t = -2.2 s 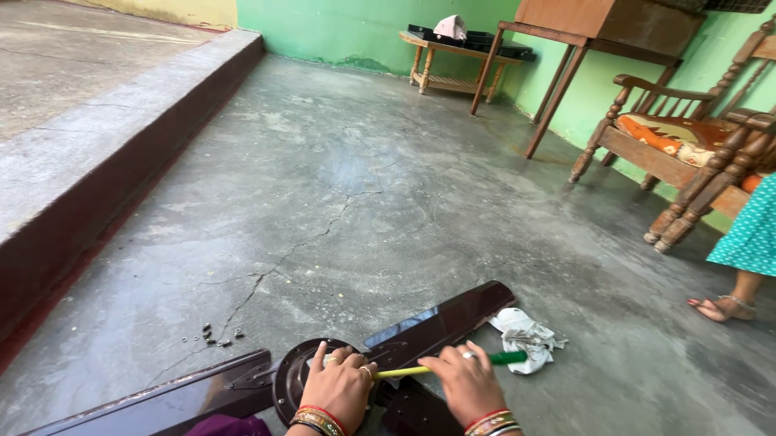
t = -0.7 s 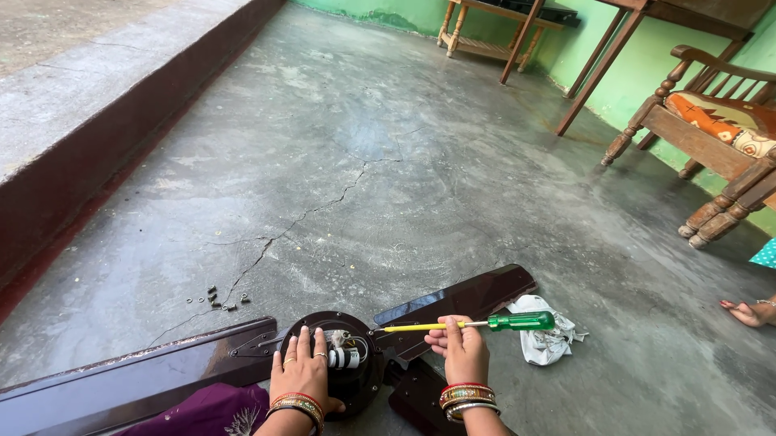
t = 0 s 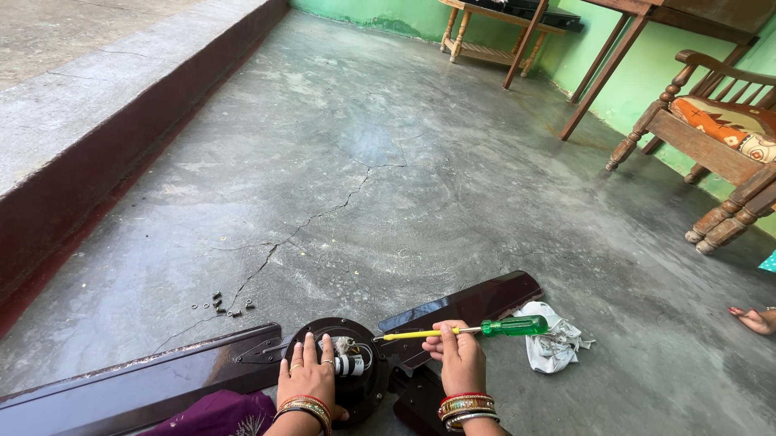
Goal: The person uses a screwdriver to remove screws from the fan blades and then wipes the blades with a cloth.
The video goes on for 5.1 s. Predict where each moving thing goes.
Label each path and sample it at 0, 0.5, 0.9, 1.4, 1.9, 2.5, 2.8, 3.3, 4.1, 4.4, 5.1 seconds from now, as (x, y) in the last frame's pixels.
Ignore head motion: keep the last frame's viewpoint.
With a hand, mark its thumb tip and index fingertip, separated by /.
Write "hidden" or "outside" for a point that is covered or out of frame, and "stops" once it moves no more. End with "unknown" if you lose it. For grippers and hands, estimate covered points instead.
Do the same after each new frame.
green-handled screwdriver with yellow shaft: (466, 331) (465, 327) (449, 297) (438, 282) (439, 274) (435, 269) (428, 272) (432, 265) (441, 263) stops
left hand: (347, 420)/(325, 333) (346, 418)/(323, 331) (346, 419)/(324, 330) (345, 420)/(327, 333) (341, 421)/(327, 333) (321, 347)/(334, 320) (411, 255)/(410, 231) (459, 242)/(465, 222) stops
right hand: (446, 323)/(433, 328) (447, 321)/(434, 327) (430, 299)/(426, 306) (422, 286)/(419, 300) (423, 280)/(422, 294) (416, 281)/(416, 296) (410, 285)/(413, 296) (408, 295)/(416, 298) (412, 300)/(419, 300) (414, 303)/(418, 305) (413, 302)/(420, 306)

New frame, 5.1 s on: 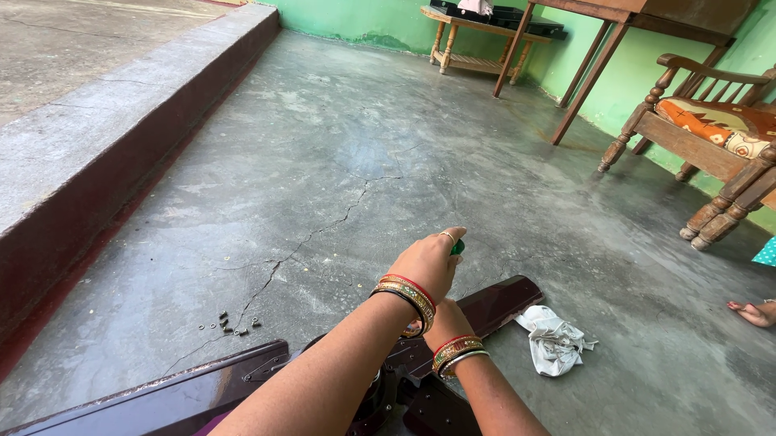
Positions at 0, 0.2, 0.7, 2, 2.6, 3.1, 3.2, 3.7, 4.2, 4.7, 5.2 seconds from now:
green-handled screwdriver with yellow shaft: (441, 272) (442, 273) (438, 278) (444, 305) (443, 303) (445, 307) (443, 307) (441, 306) (429, 297) stops
left hand: (456, 256)/(462, 230) (454, 256)/(462, 227) (456, 263)/(467, 233) outside/(295, 370) outside/(295, 371) outside/(295, 370) outside/(295, 371) outside/(300, 370) outside/(300, 369) outside/(299, 371) outside/(296, 367)
right hand: (413, 313)/(421, 316) (414, 310)/(422, 311) (452, 290)/(459, 261) (456, 283)/(481, 282) (460, 283)/(482, 278) (460, 285)/(491, 282) (458, 284)/(490, 279) (445, 289)/(478, 278) (432, 285)/(462, 271) (430, 293)/(430, 263) (436, 279)/(441, 272)

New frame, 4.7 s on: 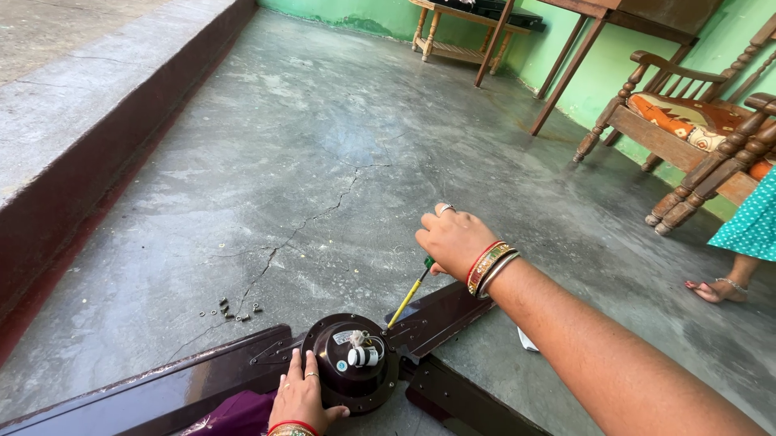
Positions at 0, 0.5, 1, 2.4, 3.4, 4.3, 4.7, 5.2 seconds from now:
green-handled screwdriver with yellow shaft: (423, 275) (429, 276) (436, 283) (436, 289) (438, 283) (436, 290) (438, 289) (429, 286)
left hand: (346, 416)/(304, 351) (340, 416)/(300, 348) (336, 415)/(299, 351) (309, 387)/(317, 371) (309, 388)/(317, 374) (313, 387)/(317, 374) (315, 390)/(313, 375) (331, 362)/(327, 338)
right hand: (434, 273)/(435, 245) (441, 260)/(445, 253) (455, 267)/(459, 265) (456, 272)/(456, 275) (456, 268)/(459, 273) (444, 272)/(445, 274) (451, 275)/(455, 277) (436, 275)/(438, 276)

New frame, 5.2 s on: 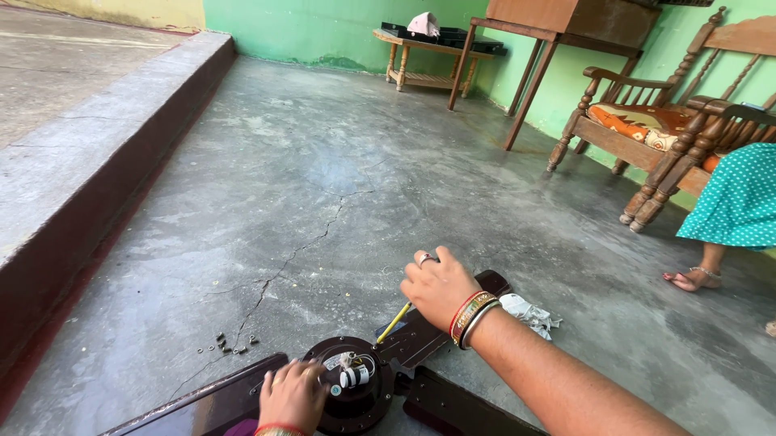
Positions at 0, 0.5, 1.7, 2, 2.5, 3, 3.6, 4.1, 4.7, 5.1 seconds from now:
green-handled screwdriver with yellow shaft: (411, 302) (390, 311) (402, 290) (402, 287) (403, 283) (401, 286) (407, 288) (399, 292) (334, 273) (243, 315)
left hand: (328, 388)/(322, 365) (387, 313)/(383, 305) (400, 301)/(398, 299) (400, 300)/(394, 298) (397, 300)/(396, 296) (401, 299)/(396, 295) (399, 304)/(396, 299) (393, 306)/(392, 301) (342, 279)/(335, 275) (260, 316)/(251, 316)
right hand: (416, 291)/(419, 292) (394, 305)/(399, 306) (406, 280)/(413, 241) (394, 284)/(407, 276) (406, 279)/(411, 251) (397, 283)/(403, 258) (397, 289)/(406, 257) (393, 296)/(398, 260) (400, 325)/(398, 318) (384, 344)/(383, 341)

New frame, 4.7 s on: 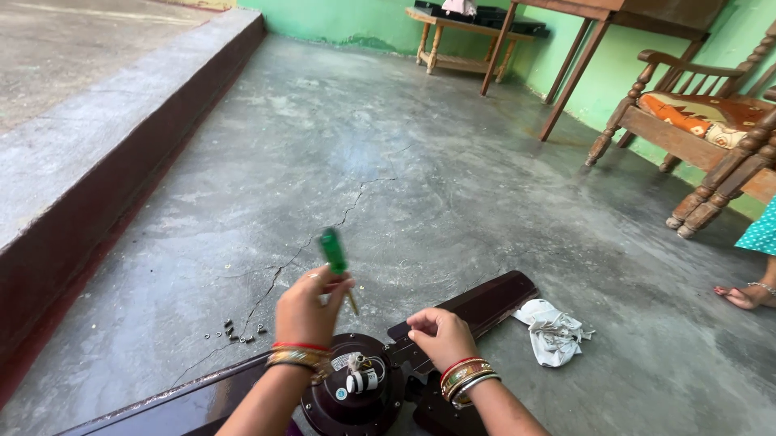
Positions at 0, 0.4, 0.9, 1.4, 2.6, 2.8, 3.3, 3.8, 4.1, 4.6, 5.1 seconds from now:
green-handled screwdriver with yellow shaft: (342, 275) (233, 306) (234, 300) (231, 299) (118, 278) (123, 276) (131, 290) (251, 345) (378, 369) (485, 435) outside
small metal screw: (388, 346) (382, 350) (380, 350) (389, 354) (250, 341) (242, 339) (249, 338) stops
left hand: (350, 282)/(344, 277) (261, 317)/(252, 315) (271, 318)/(263, 317) (271, 320)/(264, 317) (186, 300)/(180, 302) (192, 301)/(185, 302) (193, 311)/(185, 312) (316, 349)/(311, 341) (366, 386)/(356, 357) (335, 394)/(329, 374) (299, 383)/(296, 370)
right hand: (412, 334)/(411, 325) (394, 350)/(394, 346) (380, 351)/(391, 354) (393, 354)/(392, 350) (254, 339)/(253, 335) (244, 343)/(245, 339) (258, 331)/(252, 319) (306, 365)/(299, 334) (411, 372)/(399, 367) outside (464, 432)/(462, 414)

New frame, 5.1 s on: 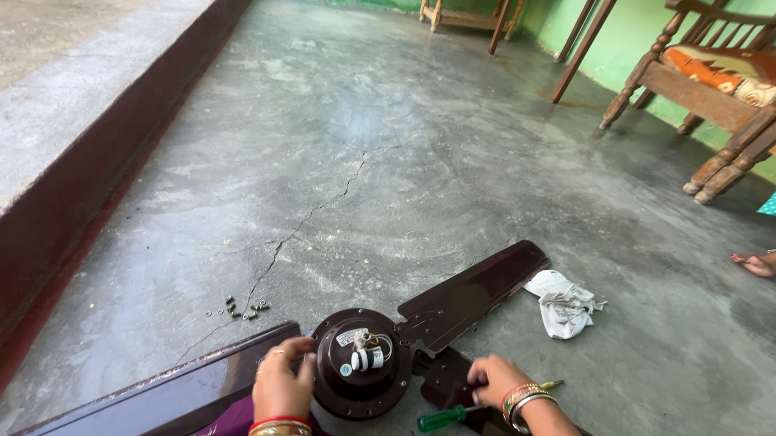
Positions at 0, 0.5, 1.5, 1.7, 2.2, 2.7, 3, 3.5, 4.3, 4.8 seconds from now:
dark brown fan blade: (158, 389) (158, 389) (158, 389) (158, 389) (158, 389) (158, 389) (135, 417) (132, 421) (147, 402) (218, 218)
dark brown fan blade: (473, 294) (478, 288) (489, 276) stops
left hand: (311, 353)/(307, 340) (283, 347)/(279, 340) (295, 347)/(294, 339) (295, 347)/(293, 341) (298, 348)/(295, 340) (279, 338)/(277, 335) (237, 361)/(225, 328) (223, 383)/(206, 338) (200, 364)/(194, 347) (209, 184)/(197, 173)
right hand: (476, 397)/(474, 380) (454, 333)/(461, 336) (410, 323)/(415, 325) (395, 328)/(402, 330) (407, 337)/(411, 343) (389, 305)/(391, 306) (314, 296)/(310, 293) (282, 309)/(276, 297) (376, 330)/(373, 313) (401, 320)/(407, 297)

